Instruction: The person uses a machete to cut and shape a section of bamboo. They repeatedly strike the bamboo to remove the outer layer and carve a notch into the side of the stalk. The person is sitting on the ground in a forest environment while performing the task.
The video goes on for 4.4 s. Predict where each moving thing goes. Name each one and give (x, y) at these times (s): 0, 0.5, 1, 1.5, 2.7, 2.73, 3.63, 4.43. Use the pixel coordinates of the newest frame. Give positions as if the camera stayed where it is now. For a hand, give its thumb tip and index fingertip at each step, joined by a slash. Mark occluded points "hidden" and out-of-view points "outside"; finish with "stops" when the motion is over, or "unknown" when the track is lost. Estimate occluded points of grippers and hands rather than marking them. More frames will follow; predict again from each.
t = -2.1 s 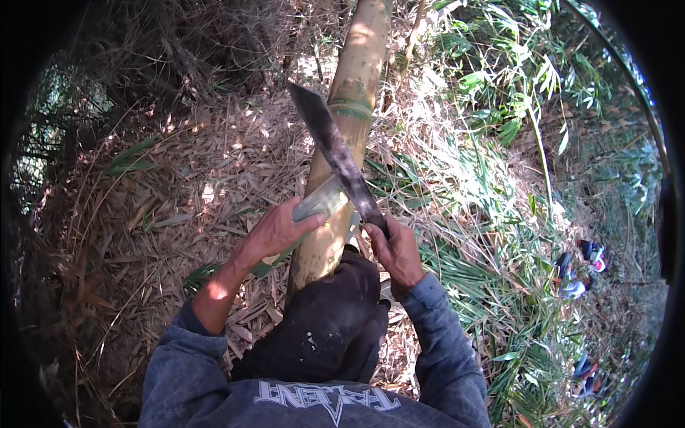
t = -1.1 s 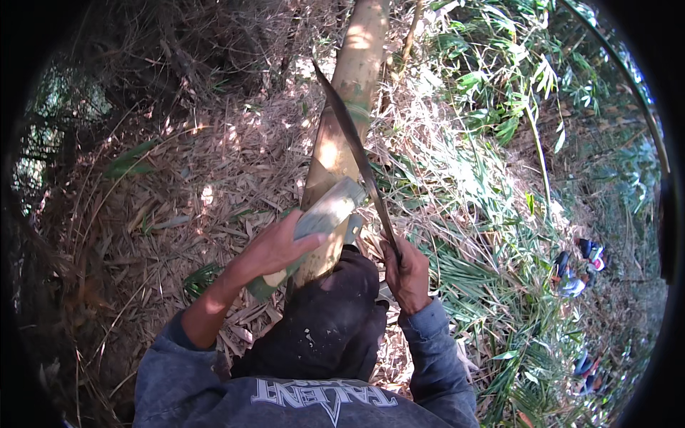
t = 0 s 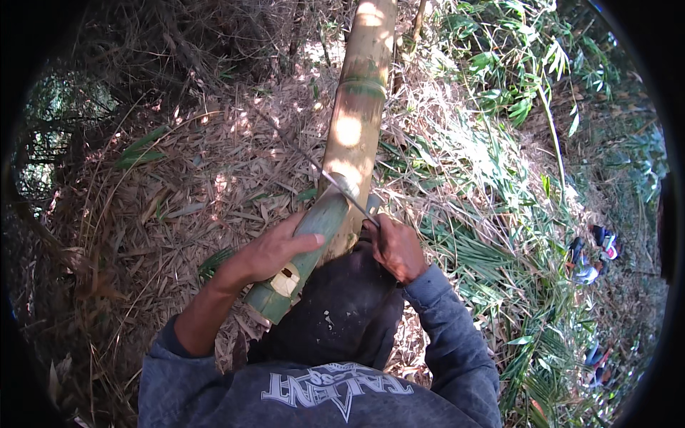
dark steel machete: (321, 170) (314, 170) (365, 147) (343, 144) (354, 132) (365, 123) (334, 158) (319, 164)
short green notched bamboo section: (305, 246) (302, 247) (314, 229) (309, 197) (316, 193) (314, 193) (304, 232) (301, 233)
left hand: (319, 238)/(319, 215) (318, 241)/(318, 216) (322, 246)/(314, 200) (324, 204)/(310, 176) (329, 202)/(314, 173) (329, 202)/(314, 173) (318, 239)/(309, 202) (318, 237)/(312, 208)
right hand: (367, 229)/(377, 226) (365, 237)/(374, 235) (384, 229)/(388, 223) (375, 203)/(384, 205) (381, 198)/(385, 199) (385, 195)/(388, 195) (376, 226)/(381, 219) (364, 225)/(375, 223)

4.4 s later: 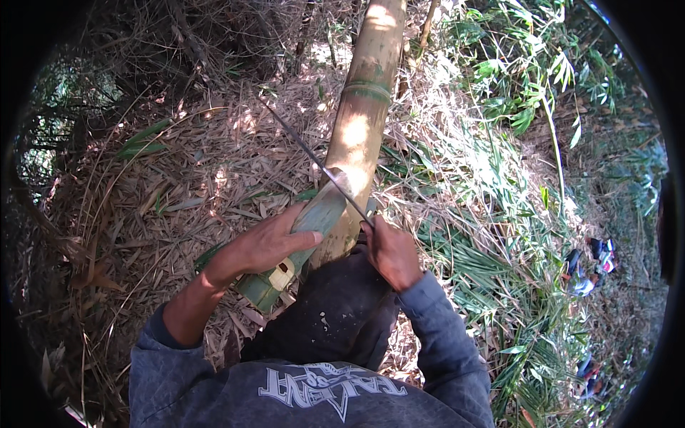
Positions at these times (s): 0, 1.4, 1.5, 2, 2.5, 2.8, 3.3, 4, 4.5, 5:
dark steel machete: (322, 167) (346, 148) (347, 144) (382, 122) (343, 147) (352, 148) (315, 149) (362, 133) (367, 126) (345, 144)
short green notched bamboo section: (301, 234) (311, 197) (312, 195) (313, 195) (307, 214) (301, 220) (304, 218) (310, 201) (311, 190) (311, 191)
left hand: (317, 239)/(313, 209) (326, 209)/(312, 173) (326, 209)/(309, 172) (326, 208)/(310, 174) (319, 236)/(309, 187) (311, 237)/(297, 190) (318, 231)/(306, 199) (314, 224)/(308, 176) (309, 211)/(311, 169) (310, 211)/(310, 168)
right hand: (364, 230)/(375, 229) (375, 207)/(379, 207) (374, 207)/(374, 208) (388, 197)/(387, 201) (374, 217)/(382, 219) (380, 234)/(389, 228) (368, 228)/(375, 223) (383, 215)/(390, 215) (383, 198)/(388, 200) (380, 201)/(387, 209)

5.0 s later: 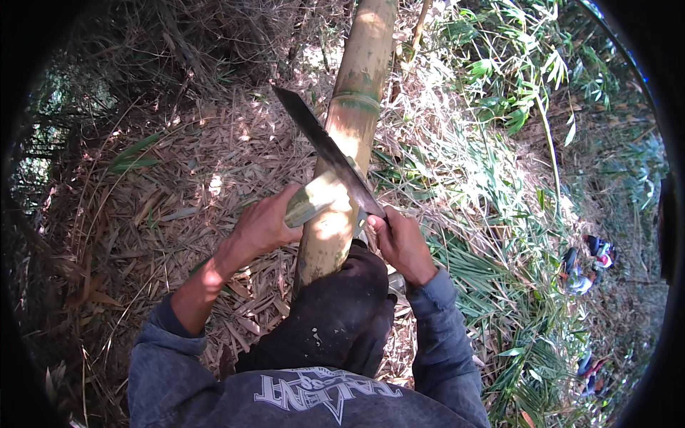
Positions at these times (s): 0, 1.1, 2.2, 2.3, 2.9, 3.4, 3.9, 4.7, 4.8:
dark steel machete: (334, 157) (334, 150) (364, 143) (355, 144) (339, 157) (392, 126) (347, 159) (325, 162) (330, 162)
short green notched bamboo section: (301, 207) (292, 226) (300, 206) (298, 205) (298, 204) (300, 205) (301, 208) (290, 225) (291, 225)
left hand: (300, 227)/(299, 182) (295, 254)/(293, 196) (292, 233)/(296, 178) (292, 231)/(297, 181) (295, 229)/(299, 188) (295, 232)/(298, 189) (294, 235)/(291, 186) (303, 241)/(305, 193) (304, 243)/(306, 194)
right hand: (371, 216)/(379, 223) (372, 242)/(381, 238) (383, 223)/(389, 227) (377, 221)/(383, 226) (367, 215)/(374, 216) (383, 209)/(385, 212) (379, 225)/(389, 230) (364, 231)/(371, 230) (362, 229)/(372, 232)

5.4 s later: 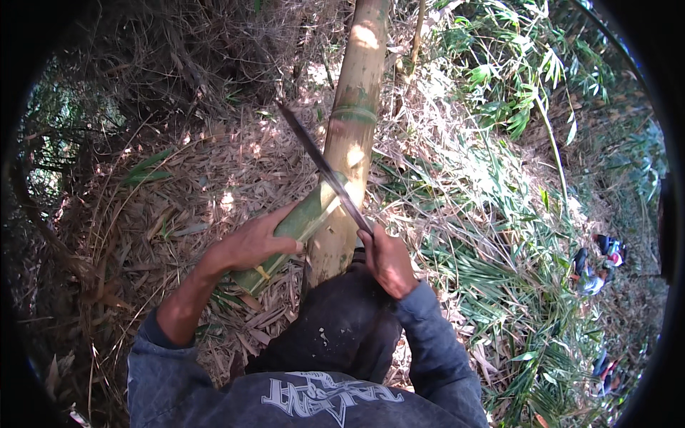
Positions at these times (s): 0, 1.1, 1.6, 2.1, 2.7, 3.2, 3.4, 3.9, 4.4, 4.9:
dark steel machete: (329, 173) (342, 163) (354, 161) (324, 141) (360, 138) (358, 159) (351, 157) (338, 163) (400, 113) (349, 160)
short green notched bamboo section: (292, 228) (304, 212) (300, 222) (297, 225) (299, 218) (303, 209) stops
left hand: (298, 245)/(303, 200) (314, 229)/(310, 199) (303, 241)/(292, 199) (308, 234)/(303, 196) (295, 249)/(294, 195) (304, 233)/(298, 186) (306, 226)/(299, 186) (305, 225)/(303, 183) (301, 226)/(299, 185) (307, 227)/(297, 184)
right hand: (361, 234)/(372, 237) (373, 219)/(380, 225) (384, 234)/(393, 234) (365, 228)/(371, 225) (381, 221)/(387, 222) (380, 229)/(382, 227) (375, 221)/(380, 222) (368, 214)/(377, 218) (385, 208)/(390, 210) (374, 215)/(377, 229)

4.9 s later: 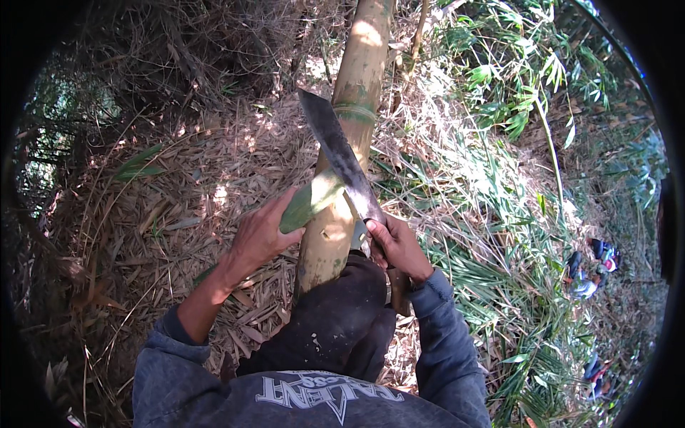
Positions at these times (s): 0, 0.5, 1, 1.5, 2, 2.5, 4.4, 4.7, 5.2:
dark steel machete: (346, 163) (330, 170) (315, 172) (360, 149) (345, 154) (345, 162) (349, 154) (331, 159) (326, 164)
short green notched bamboo section: (299, 210) (290, 230) (287, 231) (300, 214) (294, 211) (297, 214) (294, 220) (299, 220) (300, 222)
left hand: (300, 231)/(291, 186) (289, 248)/(290, 205) (292, 246)/(293, 203) (294, 241)/(290, 195) (295, 235)/(292, 203) (299, 239)/(291, 202) (286, 250)/(286, 195) (295, 250)/(290, 192) (296, 250)/(291, 198)
right hand: (369, 222)/(373, 235) (366, 239)/(376, 237) (357, 232)/(366, 236) (379, 232)/(387, 235) (371, 221)/(376, 222) (368, 222)/(369, 235) (372, 226)/(381, 230) (367, 228)/(377, 229) (364, 230)/(373, 227)

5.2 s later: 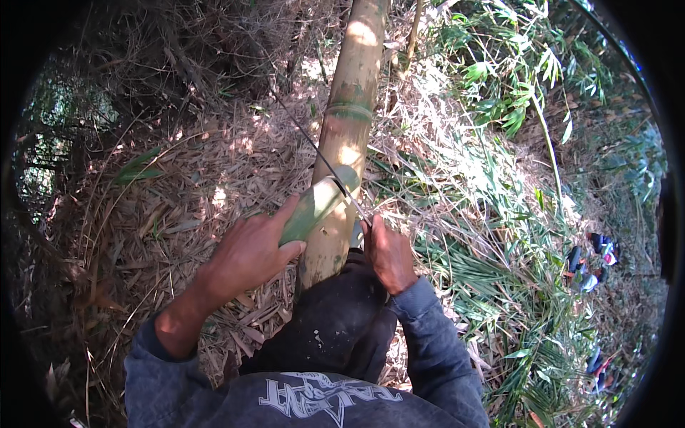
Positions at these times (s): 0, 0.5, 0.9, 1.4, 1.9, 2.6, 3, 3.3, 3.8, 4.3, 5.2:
dark steel machete: (325, 163) (363, 141) (388, 126) (344, 158) (341, 160) (325, 156) (316, 166) (319, 166) (359, 135) (345, 150) (339, 156)
left hand: (297, 247)/(291, 196) (302, 234)/(297, 190) (302, 232)/(296, 188) (302, 229)/(295, 187) (298, 235)/(294, 191) (288, 243)/(279, 197) (289, 242)/(279, 198) (293, 241)/(284, 194) (299, 235)/(301, 189) (301, 239)/(302, 193) (305, 234)/(292, 202)
right hand: (364, 227)/(373, 224) (378, 214)/(383, 219) (387, 204)/(387, 209) (378, 219)/(390, 222) (367, 215)/(376, 218) (360, 221)/(368, 221) (355, 226)/(365, 231) (355, 222)/(365, 226) (376, 212)/(383, 216) (372, 210)/(376, 212) (366, 215)/(375, 213)

